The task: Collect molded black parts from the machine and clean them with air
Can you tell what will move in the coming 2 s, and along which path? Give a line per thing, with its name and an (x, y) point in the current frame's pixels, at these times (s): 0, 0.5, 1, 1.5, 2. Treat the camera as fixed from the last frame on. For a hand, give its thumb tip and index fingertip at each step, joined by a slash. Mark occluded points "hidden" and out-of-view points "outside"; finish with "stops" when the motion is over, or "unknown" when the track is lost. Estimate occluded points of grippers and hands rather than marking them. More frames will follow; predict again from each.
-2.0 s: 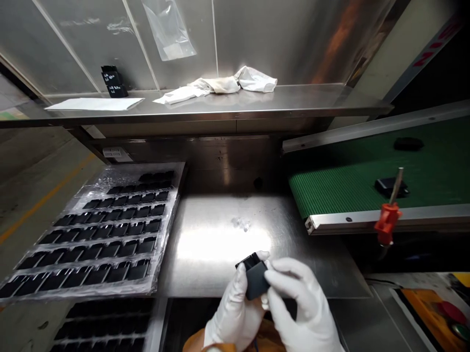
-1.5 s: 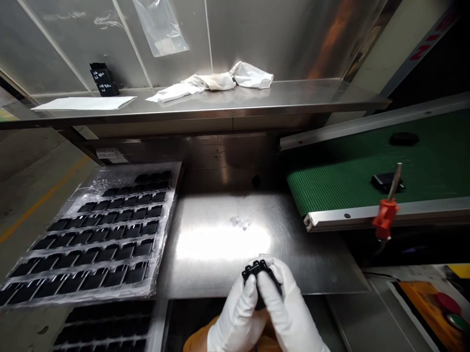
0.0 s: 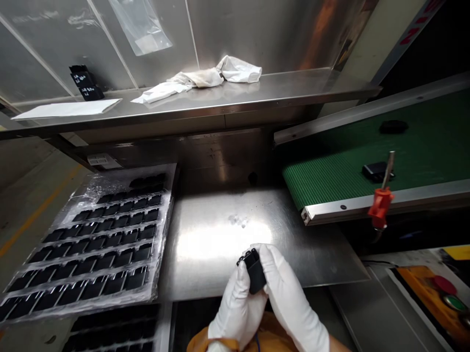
black molded plastic part: (253, 271) (243, 271) (253, 273) (235, 268) (208, 256)
left hand: (239, 260)/(259, 250) (231, 251)/(254, 262) (240, 257)/(255, 247) (225, 265)/(233, 240) (211, 264)/(210, 238)

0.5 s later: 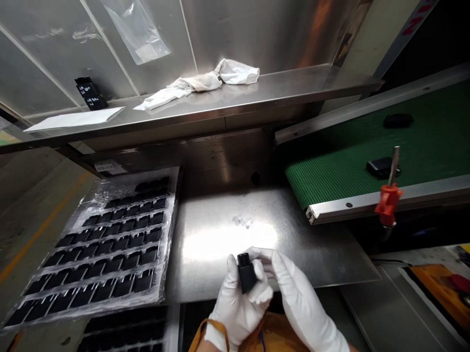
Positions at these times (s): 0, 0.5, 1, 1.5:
black molded plastic part: (247, 273) (257, 275) (239, 270) (212, 259)
left hand: (235, 253)/(257, 264) (244, 259)/(258, 249) (229, 267)/(236, 242) (215, 266)/(213, 240)
right hand: (272, 254)/(251, 252) (267, 262)/(257, 256) (249, 255)/(244, 255) (216, 265)/(221, 251)

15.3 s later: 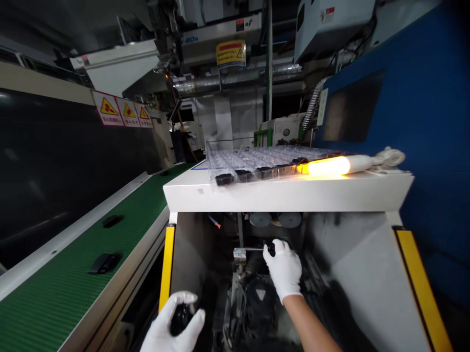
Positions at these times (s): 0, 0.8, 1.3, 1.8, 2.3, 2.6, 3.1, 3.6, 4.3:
black molded plastic part: hidden (216, 281) (244, 245) (245, 247) (243, 248) (243, 246) (239, 247) (243, 253) (243, 253)
black molded plastic part: (271, 249) (277, 251) (273, 249) (273, 249) (274, 250) (273, 248) (276, 250) (279, 249) (282, 252)
right hand: (268, 244)/(273, 243) (270, 248)/(275, 245) (269, 247)/(272, 245) (269, 246)/(272, 244) (269, 246)/(272, 244) (268, 246)/(272, 243) (269, 243)/(280, 230) (270, 247)/(279, 236) (272, 251)/(291, 232)

